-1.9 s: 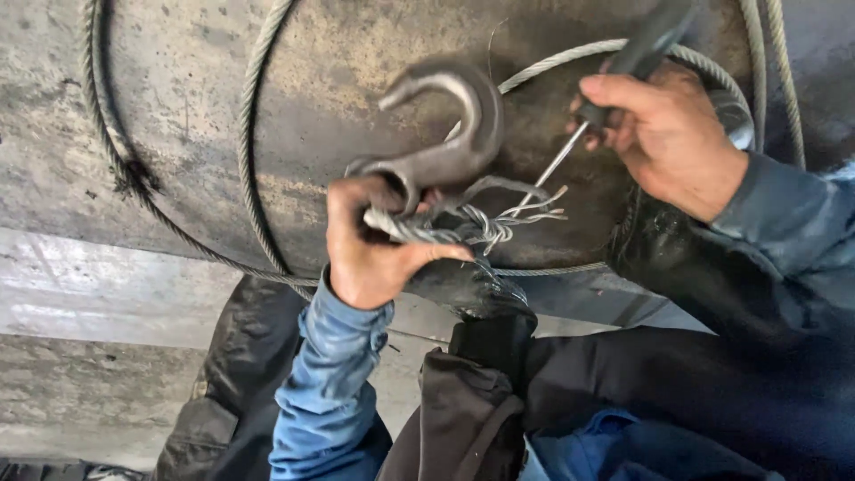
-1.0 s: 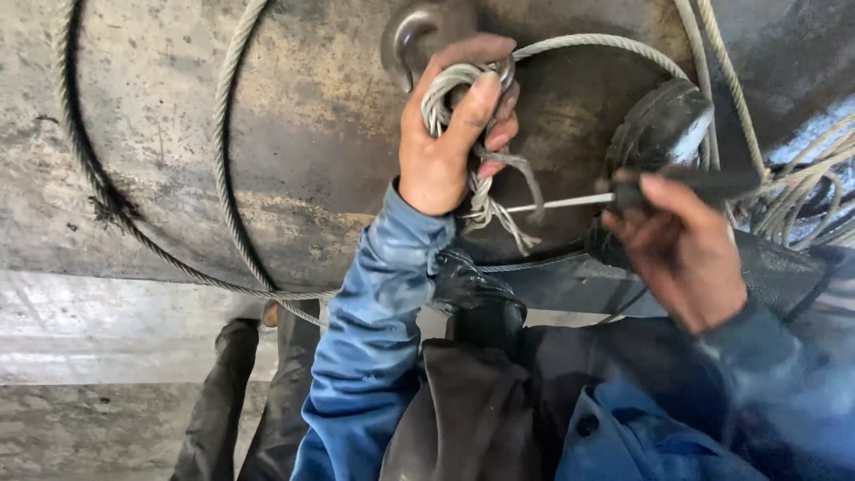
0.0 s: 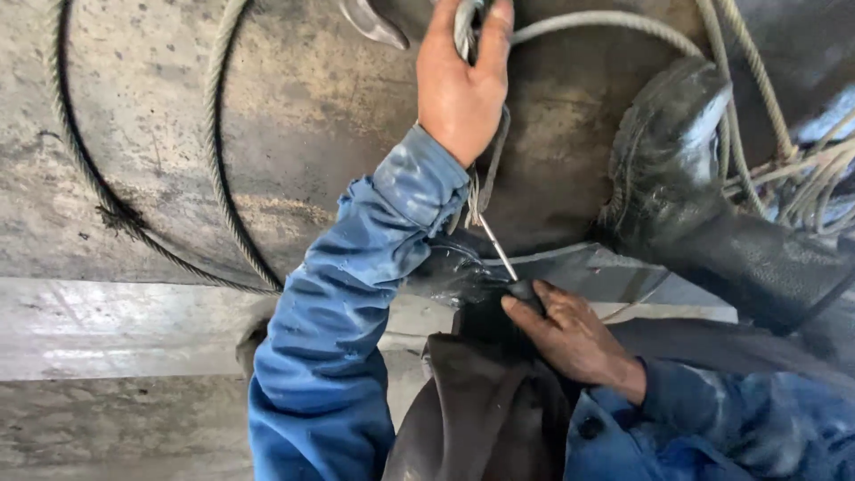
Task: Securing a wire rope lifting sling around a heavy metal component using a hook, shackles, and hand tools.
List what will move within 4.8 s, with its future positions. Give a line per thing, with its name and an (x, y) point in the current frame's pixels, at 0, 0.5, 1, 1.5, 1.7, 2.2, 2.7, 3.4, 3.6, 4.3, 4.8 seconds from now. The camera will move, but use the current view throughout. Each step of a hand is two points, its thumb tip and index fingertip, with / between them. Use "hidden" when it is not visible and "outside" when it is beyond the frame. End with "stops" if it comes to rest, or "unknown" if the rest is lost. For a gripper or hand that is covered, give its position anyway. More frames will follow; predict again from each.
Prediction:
steel eye hook: (377, 23) (380, 29) (373, 39) (368, 48) (363, 49) (314, 48) (375, 27) (376, 19) (380, 22) (382, 6) (382, 6)
steel wire rope sling: (473, 194) (465, 36) (412, 111) (455, 46) (456, 41) (447, 194) (458, 179) (464, 173) (470, 173) (470, 180) (470, 189)
dark-handled screwdriver: (516, 283) (487, 292) (442, 303) (513, 295) (556, 293) (644, 288) (567, 137) stops
left hand: (506, 17)/outside (495, 13)/outside (513, 21)/(498, 28) (488, 24)/(475, 5) (483, 21)/outside (430, 11)/outside (470, 52)/(470, 20) (450, 45)/(477, 38) (456, 38)/(488, 37) (446, 33)/(470, 31) (436, 18)/(490, 18)
right hand: (531, 335)/(510, 309) (502, 334)/(484, 312) (432, 339)/(421, 338) (520, 327)/(528, 327) (563, 339)/(571, 330) (631, 320)/(658, 303) (476, 183)/(471, 148) (491, 191)/(497, 176) (490, 196)/(489, 179) (484, 219)/(489, 209) (463, 229)/(465, 226)

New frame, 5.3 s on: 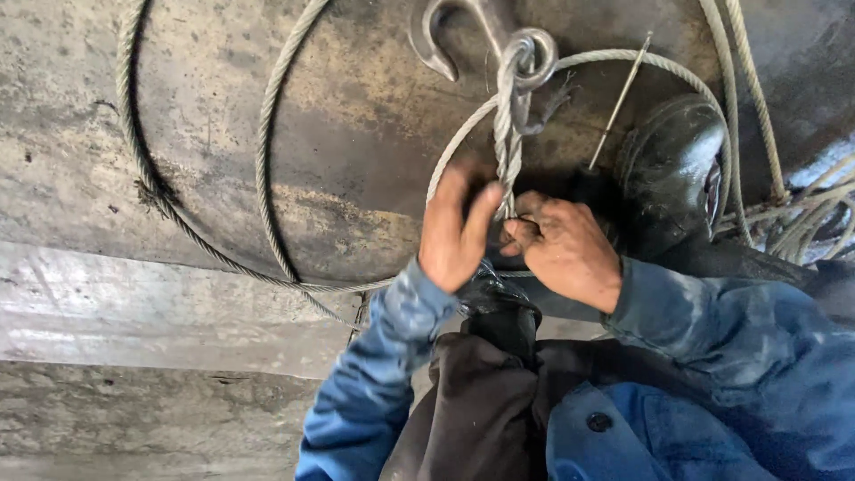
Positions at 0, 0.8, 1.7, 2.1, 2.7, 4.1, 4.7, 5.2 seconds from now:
steel eye hook: (484, 19) (468, 5) outside (451, 11) (563, 74) (568, 78) (557, 72) (565, 77)
steel wire rope sling: (506, 147) (494, 149) (489, 140) (502, 139) (555, 182) (538, 183) (526, 175) (525, 181)
left hand: (493, 189)/(480, 156) (485, 202)/(493, 201) (493, 210)/(471, 206) (494, 216)/(471, 211) (496, 237)/(484, 214) (496, 213)/(492, 228) (495, 215)/(490, 224) (503, 219)/(498, 221)
right hand: (508, 222)/(505, 223) (490, 249)/(478, 199) (511, 239)/(505, 197) (518, 56)/(517, 40) (653, 142)/(648, 128) (638, 170)/(626, 160) outside outside

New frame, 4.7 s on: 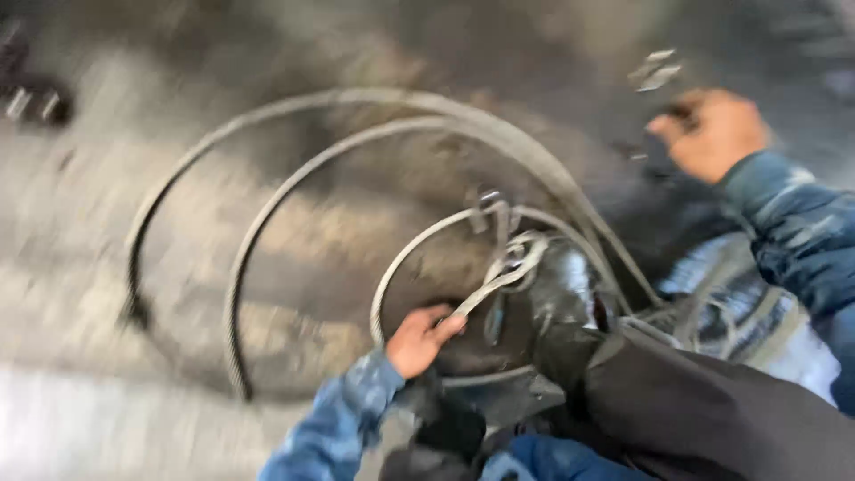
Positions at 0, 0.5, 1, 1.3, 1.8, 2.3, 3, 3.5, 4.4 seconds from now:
steel eye hook: (497, 216) (502, 221) (522, 222) (505, 226) (506, 227) (493, 210) (485, 209) (482, 207) (467, 225)
steel wire rope sling: (484, 290) (484, 295) (502, 299) (489, 302) (486, 299) (481, 292) (485, 277) (488, 278) (472, 289)
steel U-bolt: (460, 143) (460, 143) (460, 143) (460, 143) (467, 139) (487, 305) (459, 295) (456, 300) (473, 282)
left hand: (462, 324)/(460, 331) (469, 326)/(466, 329) (483, 333)/(477, 324) (470, 341)/(462, 335) (468, 340)/(460, 327) (460, 327)/(457, 320) (456, 328)/(455, 317) stops
right hand: (650, 135)/(667, 116) (614, 58)/(633, 36) (577, 190)/(582, 162) (479, 199)/(460, 172) (464, 187)/(470, 162) (495, 337)/(492, 327) (468, 324)/(460, 304) (467, 333)/(451, 317) (96, 168)/(98, 151)

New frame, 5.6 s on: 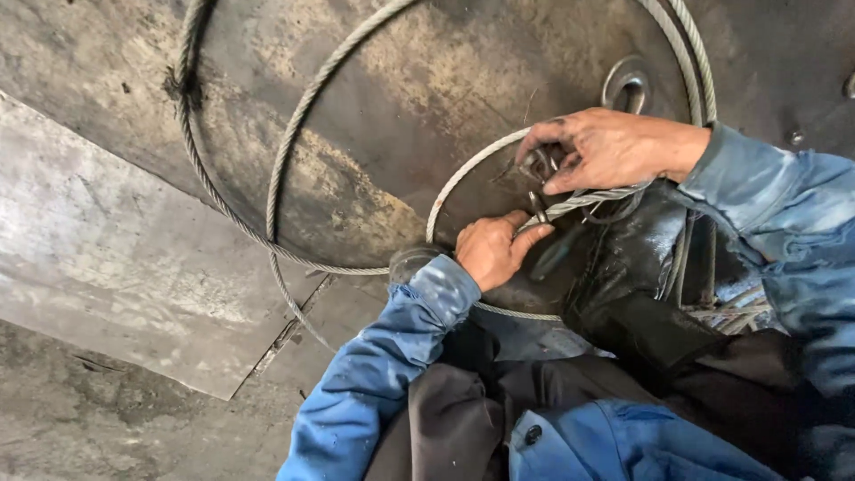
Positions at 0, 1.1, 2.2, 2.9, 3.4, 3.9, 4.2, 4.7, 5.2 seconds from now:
steel eye hook: (628, 83) (617, 82) (612, 82) (610, 83) (609, 80) stops
dark metal clamp saddle: (541, 163) (532, 178) (540, 176) (539, 174) (527, 172) (522, 190) (515, 190) (517, 188) (519, 183)
right hand: (538, 195)/(516, 162) (536, 189)/(533, 164) (550, 174)/(539, 157) (550, 184)/(533, 163) (537, 174)/(530, 154) (535, 190)/(533, 166) (531, 189)/(526, 170) (533, 191)/(525, 170) (538, 176)/(525, 162)

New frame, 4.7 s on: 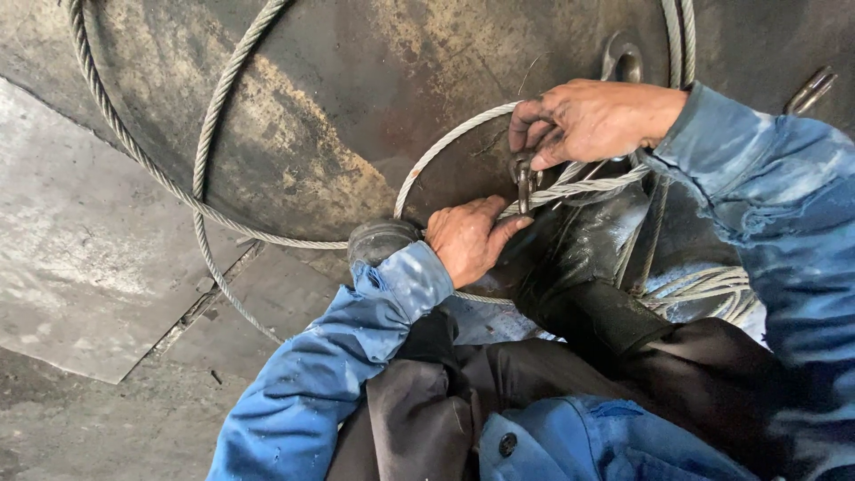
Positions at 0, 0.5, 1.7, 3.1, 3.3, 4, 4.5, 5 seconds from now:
steel eye hook: (623, 59) (625, 57) (624, 62) (625, 80) (624, 81) (620, 80) (621, 86) (618, 91)
steel wire rope sling: (558, 191) (559, 193) (539, 188) (541, 200) (542, 200) (550, 195) stops
dark metal clamp saddle: (524, 167) (526, 163) (521, 166) (522, 185) (523, 185) (526, 188) stops
left hand: (525, 224)/(501, 214) (525, 224)/(502, 209) (525, 212)/(506, 204) (527, 222)/(500, 172) (525, 225)/(502, 176) (520, 220)/(509, 187) stops
right hand: (530, 173)/(521, 149) (538, 157)/(522, 141) (536, 175)/(511, 161) (547, 215)/(531, 168) (539, 225)/(531, 167) (545, 211)/(532, 176) (550, 212)/(545, 182) (541, 235)/(538, 183)

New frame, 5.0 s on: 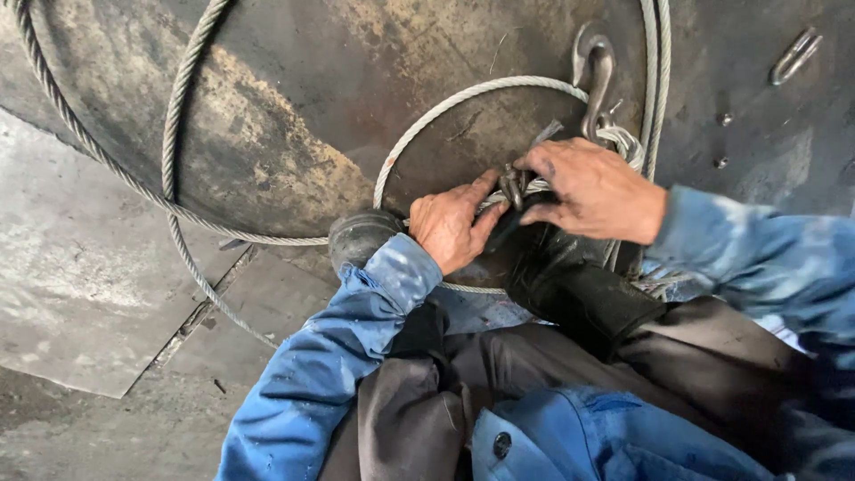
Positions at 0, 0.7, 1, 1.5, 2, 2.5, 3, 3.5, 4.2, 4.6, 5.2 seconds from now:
steel eye hook: (597, 69) (606, 74) (611, 71) (617, 68) (620, 67) (619, 79) (611, 88) (606, 100) (600, 99) (596, 100) (611, 100)
steel wire rope sling: (534, 187) (497, 202) (495, 204) (502, 201) (506, 200) (508, 201) (502, 203) (498, 207) (490, 209) (526, 199) (493, 207)
steel U-bolt: (514, 190) (517, 190) (518, 193) (520, 193) (527, 190) (535, 196) (525, 196) (524, 199) (508, 205) (506, 201) (513, 203)
dark metal clamp saddle: (512, 179) (513, 180) (514, 185) (516, 187) (522, 184) (536, 190) (520, 188) (521, 188) (510, 189) stops
left hand: (503, 210)/(495, 174) (505, 212)/(497, 177) (508, 213)/(499, 177) (507, 213)/(499, 196) (508, 212)/(501, 197) (505, 214)/(498, 199) (504, 214)/(497, 174) (508, 218)/(503, 176) (498, 219)/(492, 173) (497, 216)/(493, 171) (501, 216)/(493, 180)
right hand: (528, 223)/(521, 170) (517, 224)/(505, 147) (524, 211)/(508, 159) (519, 225)/(506, 183) (531, 221)/(515, 185) (532, 213)/(512, 168) (526, 221)/(514, 164) (526, 228)/(515, 159) (524, 218)/(524, 178) (522, 218)/(519, 174) (506, 236)/(501, 162)

